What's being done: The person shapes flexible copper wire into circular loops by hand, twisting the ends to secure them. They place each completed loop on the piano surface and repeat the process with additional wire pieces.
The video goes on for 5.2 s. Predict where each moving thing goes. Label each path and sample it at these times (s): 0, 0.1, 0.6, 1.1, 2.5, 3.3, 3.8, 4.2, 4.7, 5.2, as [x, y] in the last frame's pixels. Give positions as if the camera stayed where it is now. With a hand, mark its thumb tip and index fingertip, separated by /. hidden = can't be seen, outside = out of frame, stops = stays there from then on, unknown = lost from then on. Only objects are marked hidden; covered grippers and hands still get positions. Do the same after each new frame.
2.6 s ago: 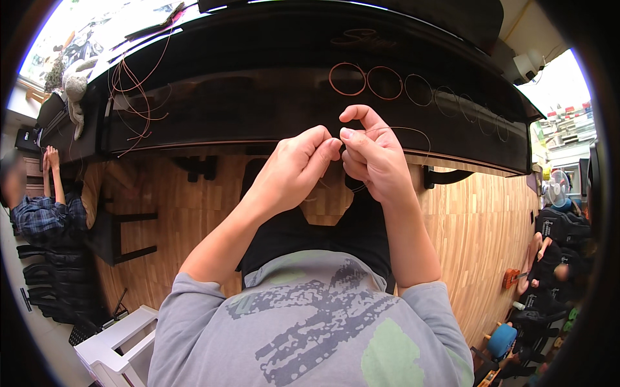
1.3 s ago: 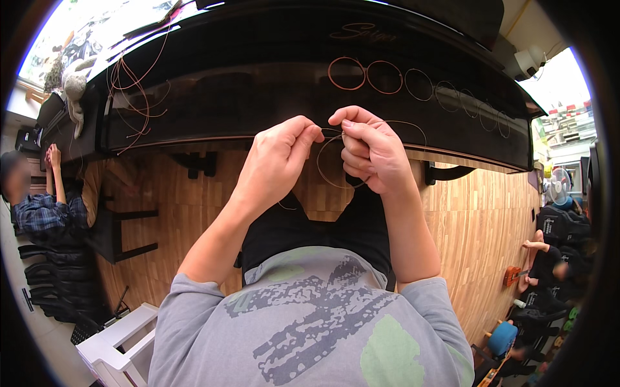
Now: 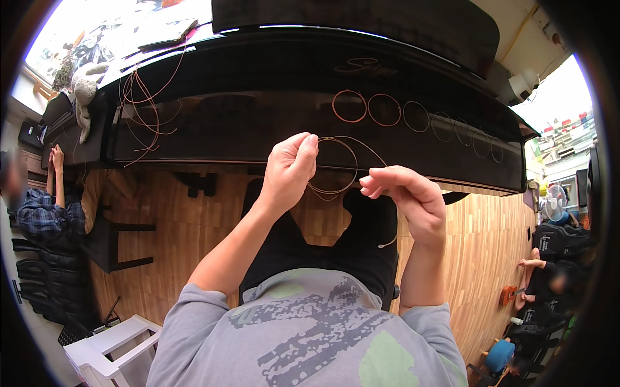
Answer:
thin copper wire coil: [332, 167] [334, 168] [332, 165] [331, 157] [327, 154] [341, 155] [336, 177] [330, 177] [333, 177] [335, 174]
left hand: [313, 136]/[306, 163] [316, 136]/[309, 165] [314, 135]/[307, 165] [303, 129]/[300, 161] [298, 130]/[300, 160] [310, 153]/[323, 167] [327, 158]/[332, 139] [332, 153]/[328, 157] [323, 146]/[331, 157] [323, 149]/[331, 157]
right hand: [392, 195]/[374, 172] [397, 197]/[373, 163] [364, 161]/[390, 120] [356, 163]/[352, 130] [340, 171]/[346, 164] [371, 160]/[362, 162] [359, 165]/[353, 177] [358, 167]/[357, 172] [339, 175]/[341, 171] [355, 164]/[362, 163]

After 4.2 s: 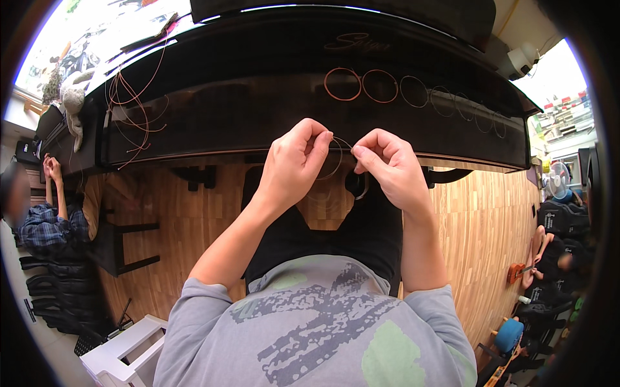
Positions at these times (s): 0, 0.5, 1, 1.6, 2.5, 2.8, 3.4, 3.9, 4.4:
thin copper wire coil: [327, 160] [330, 160] [333, 157] [332, 169] [343, 150] [351, 156] [338, 159] [340, 159] [343, 161]
left hand: [327, 135]/[323, 140] [317, 128]/[327, 139] [317, 131]/[326, 139] [330, 139]/[328, 152] [323, 128]/[340, 144] [335, 136]/[344, 157] [331, 132]/[335, 150] [333, 131]/[343, 145] [333, 153]/[348, 138]
right hand: [356, 148]/[355, 153] [336, 157]/[339, 153] [353, 144]/[361, 143] [350, 153]/[346, 158] [357, 138]/[365, 131] [359, 140]/[364, 135] [358, 149]/[357, 128] [358, 146]/[352, 137] [361, 141]/[360, 137]

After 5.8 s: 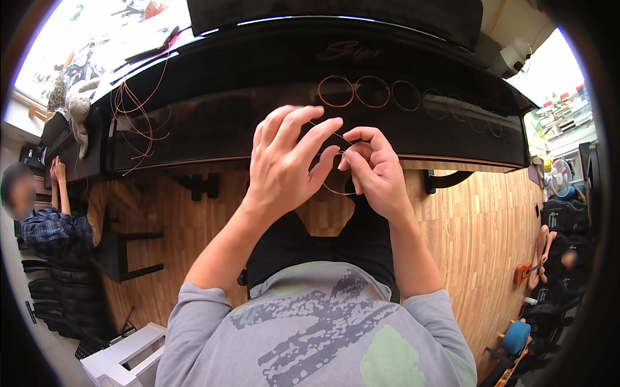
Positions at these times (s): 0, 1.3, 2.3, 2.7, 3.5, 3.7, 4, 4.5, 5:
thin copper wire coil: [344, 170] [349, 174] [359, 170] [370, 155] [362, 160] [357, 159] [370, 162] [368, 155] [372, 156]
left hand: [328, 147]/[334, 123] [324, 139]/[326, 140] [328, 149]/[339, 147] [326, 166]/[335, 157] [322, 140]/[325, 133] [336, 146]/[341, 139] [342, 163]/[355, 151] [349, 178]/[347, 162] [323, 193]/[323, 184]
right hand: [352, 154]/[347, 138] [367, 144]/[352, 140] [377, 142]/[370, 130] [394, 136]/[391, 126] [386, 139]/[384, 128] [379, 140]/[378, 130] [390, 137]/[391, 129] [392, 137]/[393, 130] [394, 137]/[398, 126]

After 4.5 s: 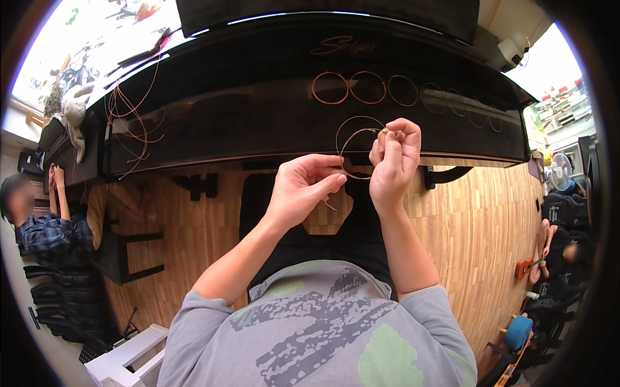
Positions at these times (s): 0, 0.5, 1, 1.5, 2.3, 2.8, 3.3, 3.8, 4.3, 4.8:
thin copper wire coil: [364, 153] [368, 154] [362, 158] [352, 162] [356, 150] [367, 149] [339, 149] [336, 141] [345, 148] [320, 129]
left hand: [345, 176]/[343, 160] [318, 192]/[319, 183] [315, 172]/[318, 165] [319, 149]/[333, 146] [343, 174]/[349, 173] [323, 184]/[328, 178] [325, 152]/[331, 145] [319, 157]/[332, 154] [326, 178]/[343, 179] [305, 149]/[324, 156]
right hand: [389, 134]/[389, 126] [391, 134]/[395, 122] [383, 137]/[380, 123] [371, 144]/[368, 132] [388, 140]/[383, 132] [397, 133]/[392, 125] [366, 142]/[366, 131] [362, 140]/[364, 127] [365, 138]/[371, 126] [357, 149]/[365, 136]

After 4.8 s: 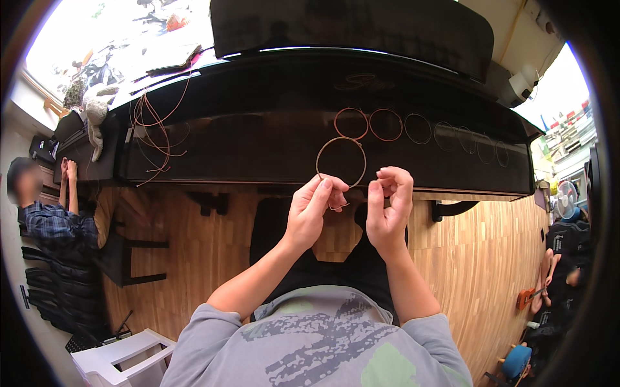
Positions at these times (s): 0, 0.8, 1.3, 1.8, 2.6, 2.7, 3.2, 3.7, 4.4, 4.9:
thin copper wire coil: [341, 163] [338, 164] [337, 182] [339, 192] [341, 195] [342, 198] [346, 200] [336, 197] [333, 191] [344, 205]
left hand: [326, 181]/[343, 188] [305, 158]/[311, 147] [312, 153]/[335, 154] [330, 161]/[346, 167] [334, 168]/[345, 170] [336, 169]/[348, 172] [342, 180]/[350, 176] [328, 173]/[339, 171] [321, 164]/[335, 166] [343, 183]/[354, 182]
right hand: [374, 184]/[382, 172] [355, 191]/[356, 188] [372, 183]/[367, 176] [360, 188]/[348, 185] [361, 195]/[352, 183] [358, 194]/[351, 187] [354, 190]/[367, 198] [380, 171]/[378, 192] [371, 220]/[359, 197] [365, 178]/[353, 184]

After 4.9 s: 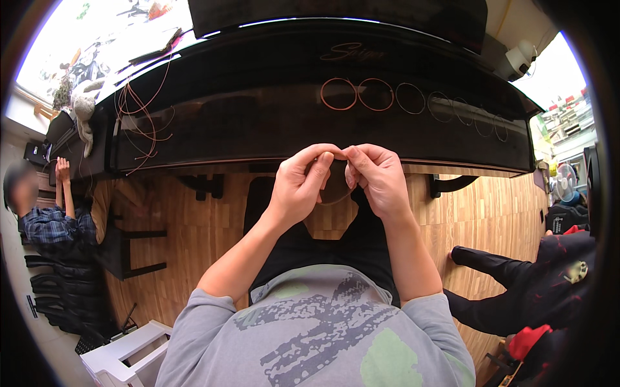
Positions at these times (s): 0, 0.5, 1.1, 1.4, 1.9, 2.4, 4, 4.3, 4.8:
thin copper wire coil: [332, 178] [333, 178] [330, 176] [330, 177] [331, 181] [332, 187] [337, 170] [349, 176] [358, 171]
left hand: [330, 155]/[342, 154] [328, 155]/[337, 155] [327, 153]/[334, 149] [330, 162]/[334, 153] [329, 161]/[326, 158] [325, 159]/[324, 166] [313, 159]/[315, 155] [326, 176]/[329, 173] [332, 179]/[336, 177]
right hand: [353, 149]/[341, 156] [351, 151]/[347, 153] [353, 153]/[342, 161] [350, 154]/[341, 160] [341, 162]/[336, 166] [340, 165]/[340, 160] [355, 154]/[347, 153] [361, 152]/[352, 150] [369, 148]/[363, 147]

